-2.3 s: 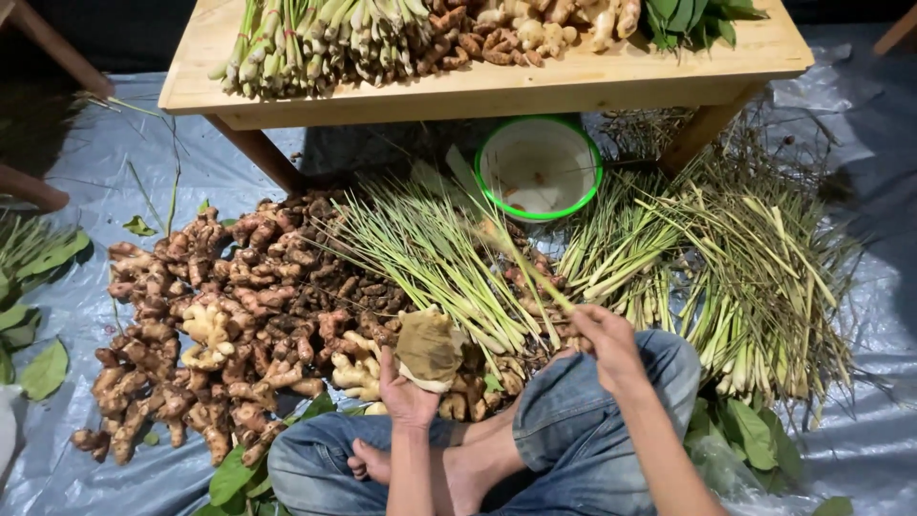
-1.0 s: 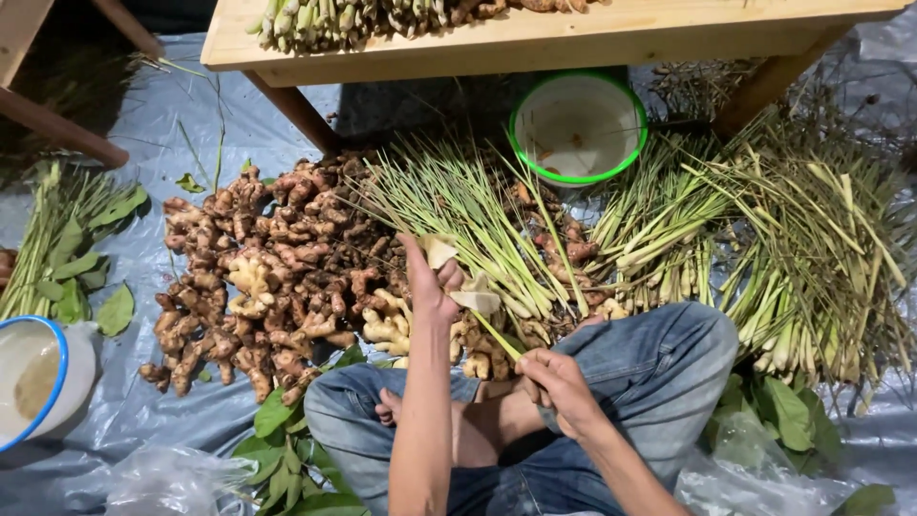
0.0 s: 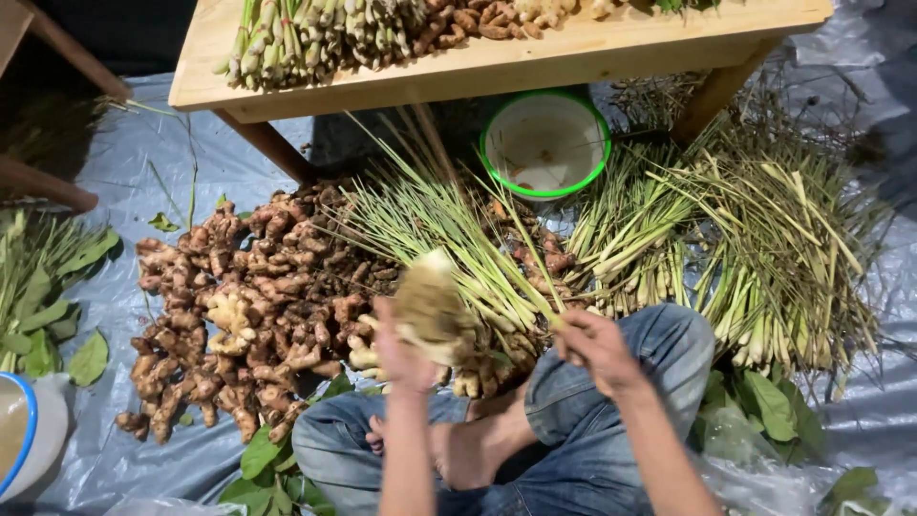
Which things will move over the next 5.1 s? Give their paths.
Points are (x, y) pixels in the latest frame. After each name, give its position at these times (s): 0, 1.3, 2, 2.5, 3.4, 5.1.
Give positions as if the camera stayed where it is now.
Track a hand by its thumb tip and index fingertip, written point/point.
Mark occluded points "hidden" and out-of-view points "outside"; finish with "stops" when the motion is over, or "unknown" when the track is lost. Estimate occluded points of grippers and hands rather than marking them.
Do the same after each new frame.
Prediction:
stained beige cloth: (430, 307) (486, 310) (479, 317) (467, 328) (477, 297) (428, 313)
lemongrass stalk: (480, 229) (428, 242) (431, 238) (392, 261) (403, 208) outside
left hand: (374, 296)/(414, 273) (465, 275)/(467, 284) (454, 283)/(464, 300) (421, 293)/(441, 288) (467, 300)/(480, 295) (402, 314)/(425, 296)
right hand: (558, 323)/(551, 320) (490, 332)/(500, 355) (483, 346)/(504, 372) (504, 343)/(505, 360) (480, 314)/(474, 309) outside/(399, 28)

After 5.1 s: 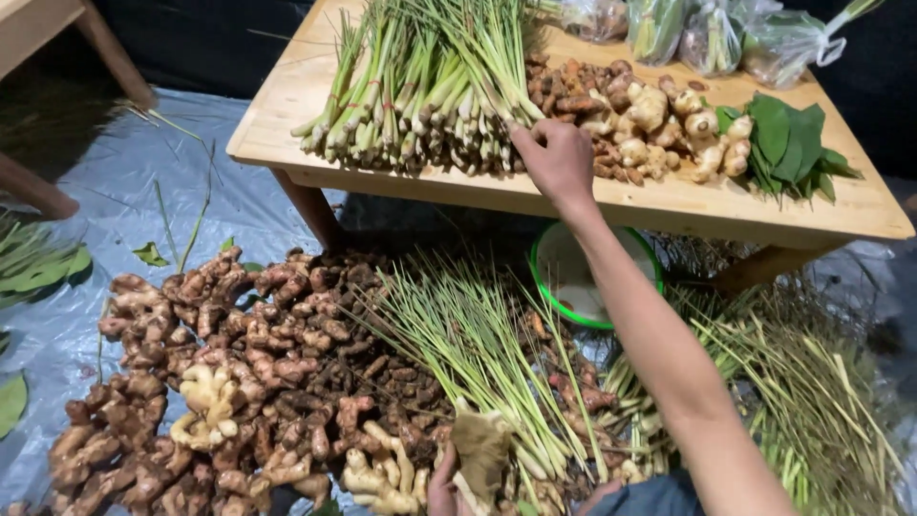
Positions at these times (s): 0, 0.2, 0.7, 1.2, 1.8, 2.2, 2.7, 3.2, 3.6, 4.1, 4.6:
stained beige cloth: (481, 451) (478, 444) (463, 444) (457, 445) (535, 454) (528, 461) (510, 464) (427, 428) (386, 438) (446, 449) (539, 468)
lemongrass stalk: (487, 64) (514, 66) hidden hidden hidden hidden hidden hidden hidden hidden hidden
lemongrass stalk: hidden hidden hidden (488, 381) (462, 405) (472, 403) (462, 428) (484, 474) (500, 471) (538, 355) (479, 402)
left hand: (452, 448)/(478, 427) (449, 439)/(474, 423) (427, 434)/(447, 421) (420, 436)/(440, 419) (501, 460)/(512, 447) (515, 444)/(510, 437) (477, 417)/(480, 429) (398, 394)/(410, 402) (338, 414)/(359, 412) (406, 429)/(427, 407) (485, 428)/(513, 428)
right hand: (517, 132)/(538, 163) (537, 205)/(544, 223) (534, 414)/(536, 423) (544, 449)/(545, 440) (538, 484)/(538, 468) (532, 496)/(533, 490) outside/(538, 515) outside/(579, 511) (634, 499)/(626, 485) (644, 467)/(640, 451) (546, 514)/outside

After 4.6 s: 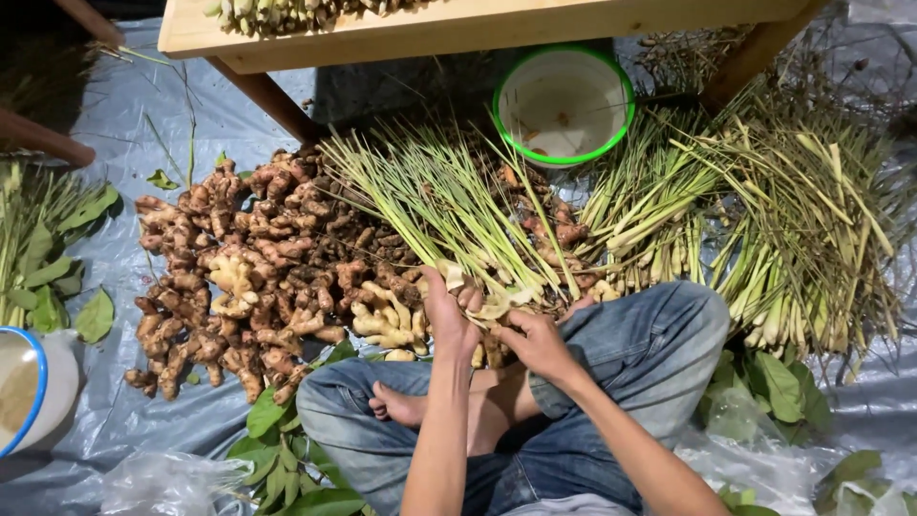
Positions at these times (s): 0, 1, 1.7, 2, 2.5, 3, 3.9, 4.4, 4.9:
stained beige cloth: (477, 292) (507, 336) (488, 314) (496, 336) (474, 284) (423, 280) (502, 294) (469, 210) (422, 207)
lemongrass stalk: (415, 244) (506, 211) (504, 194) (537, 173) (412, 239) (390, 264) (423, 194) outside outside
left hand: (418, 262)/(453, 264) (491, 304)/(505, 317) (499, 305)/(504, 288) (499, 314)/(500, 316) (468, 283)/(467, 275) (402, 267)/(430, 273) (505, 288)/(502, 268) (493, 216)/(502, 185) (426, 217)/(415, 182)
right hand: (489, 331)/(504, 344) (499, 282)/(482, 275) (489, 270)/(489, 275) (508, 234)/(507, 240) (478, 315)/(480, 317) (494, 334)/(485, 352) (520, 288)/(506, 287) (514, 129)/(498, 133) outside

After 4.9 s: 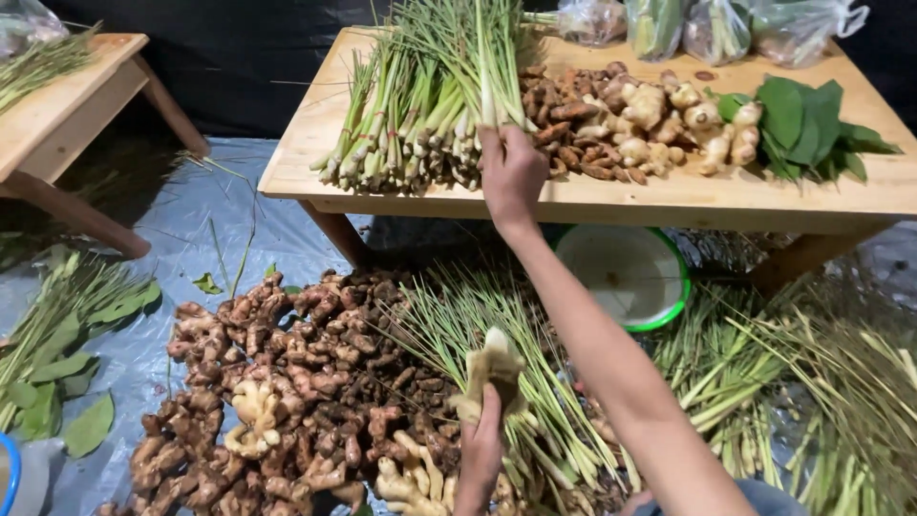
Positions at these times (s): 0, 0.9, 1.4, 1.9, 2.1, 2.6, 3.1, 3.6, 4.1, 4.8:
stained beige cloth: (491, 376) (476, 449) (463, 443) (474, 459) (486, 468) (533, 481) (517, 480) (514, 483) (553, 503) (516, 467)
lemongrass stalk: hidden hidden (510, 375) (514, 371) (507, 366) (499, 379) (510, 373) (529, 380) (504, 387) (499, 429)
left hand: (496, 387)/(486, 347) (444, 446)/(464, 430) (424, 443)/(440, 428) (435, 462)/(452, 444) (462, 475)/(472, 448) (549, 515)/(539, 490) (525, 513)/(520, 474) (509, 493)/(503, 465) (570, 487)/(563, 462) (532, 477)/(523, 457)
right hand: (486, 130)/(489, 154) (511, 316)/(529, 335) (534, 463)/(542, 455) (560, 453)/(551, 458) (567, 453)/(553, 455) (559, 470)/(552, 481) (560, 465)/(549, 474) (581, 480)/(570, 492) (575, 504)/(566, 502) outside

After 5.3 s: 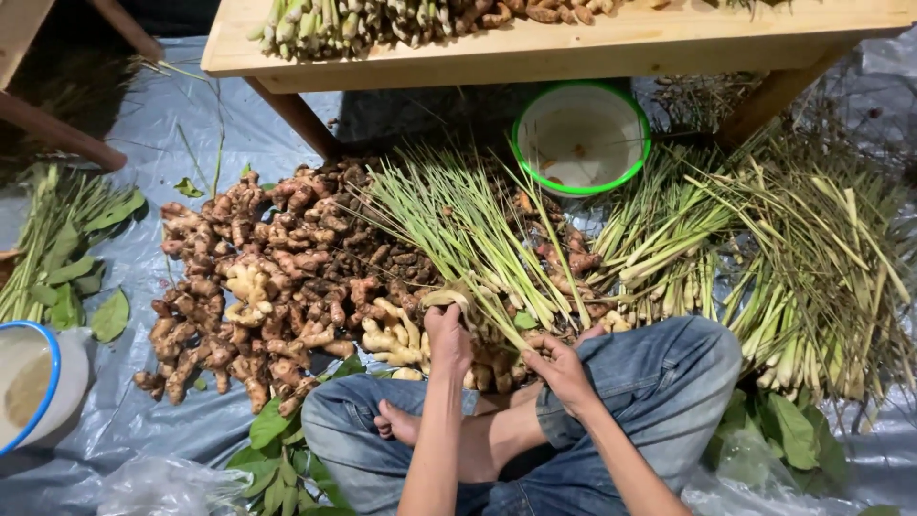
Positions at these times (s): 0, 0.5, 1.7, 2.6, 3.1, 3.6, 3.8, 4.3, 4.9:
stained beige cloth: (447, 301) (436, 283) (398, 278) (497, 289) (502, 291) (472, 264) (454, 252) (403, 263) (359, 281)
lemongrass stalk: (458, 284) (466, 285) (489, 312) (461, 204) (461, 223) (472, 268) (476, 283) (476, 313) (481, 331)
left hand: (463, 301)/(455, 295) (446, 287)/(446, 280) (390, 274)/(386, 270) (497, 303)/(502, 285) (506, 299)/(505, 280) (462, 246)/(468, 234) (436, 234)/(442, 217) (372, 248)/(381, 240) (324, 272)/(332, 261)
right hand: (521, 350)/(519, 345) (532, 357)/(534, 348) (589, 391)/(588, 382) (509, 293)/(508, 308) (517, 309)/(513, 331) (533, 351)/(527, 370) (547, 361)/(540, 383) (575, 368)/(574, 388) (611, 379)/(607, 399)

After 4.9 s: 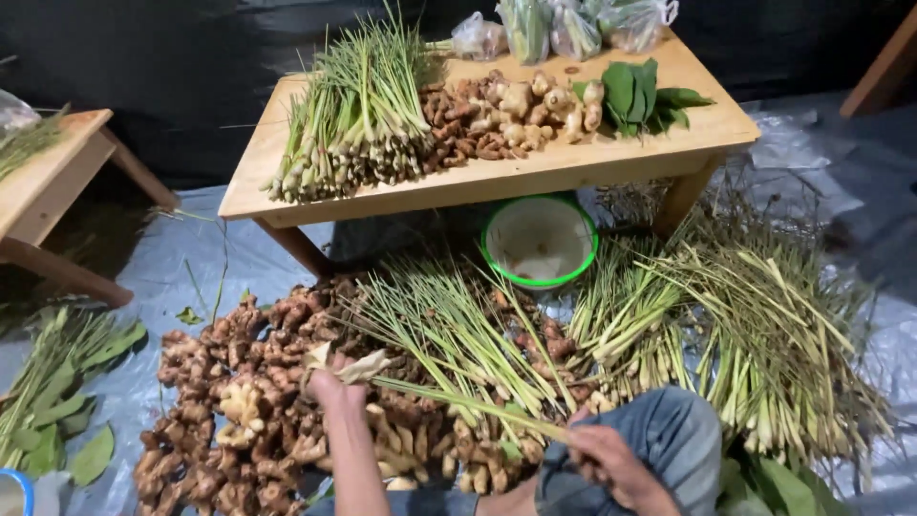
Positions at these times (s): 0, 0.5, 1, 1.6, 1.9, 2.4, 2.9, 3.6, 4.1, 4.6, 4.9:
stained beige cloth: (344, 365) (397, 387) (468, 351) (451, 381) (456, 398) (477, 403) (478, 401) (479, 395) (487, 397) (477, 397) (470, 396)
lemongrass stalk: (458, 401) (474, 299) (435, 282) (424, 312) (448, 307) (474, 300) (485, 294) (480, 303) (484, 304) (482, 305) (492, 294)
left hand: (311, 360)/(319, 349) (406, 338)/(419, 329) (474, 353)/(466, 345) (455, 380)/(461, 374) (463, 396)/(462, 390) (487, 410)/(493, 401) (490, 414)/(498, 411) (484, 413)/(494, 408) (487, 400)/(495, 398) (477, 397)/(490, 393) (479, 394)/(481, 390)
right hand: (579, 432)/(579, 451) (557, 395)/(557, 421) (483, 369)/(485, 393) (482, 405)/(487, 426) (478, 375)/(477, 367) (479, 378)/(487, 379) (478, 358)/(488, 374) (479, 360)/(494, 370) (487, 358)/(491, 366) (477, 361)/(481, 369) (478, 343)/(482, 353)

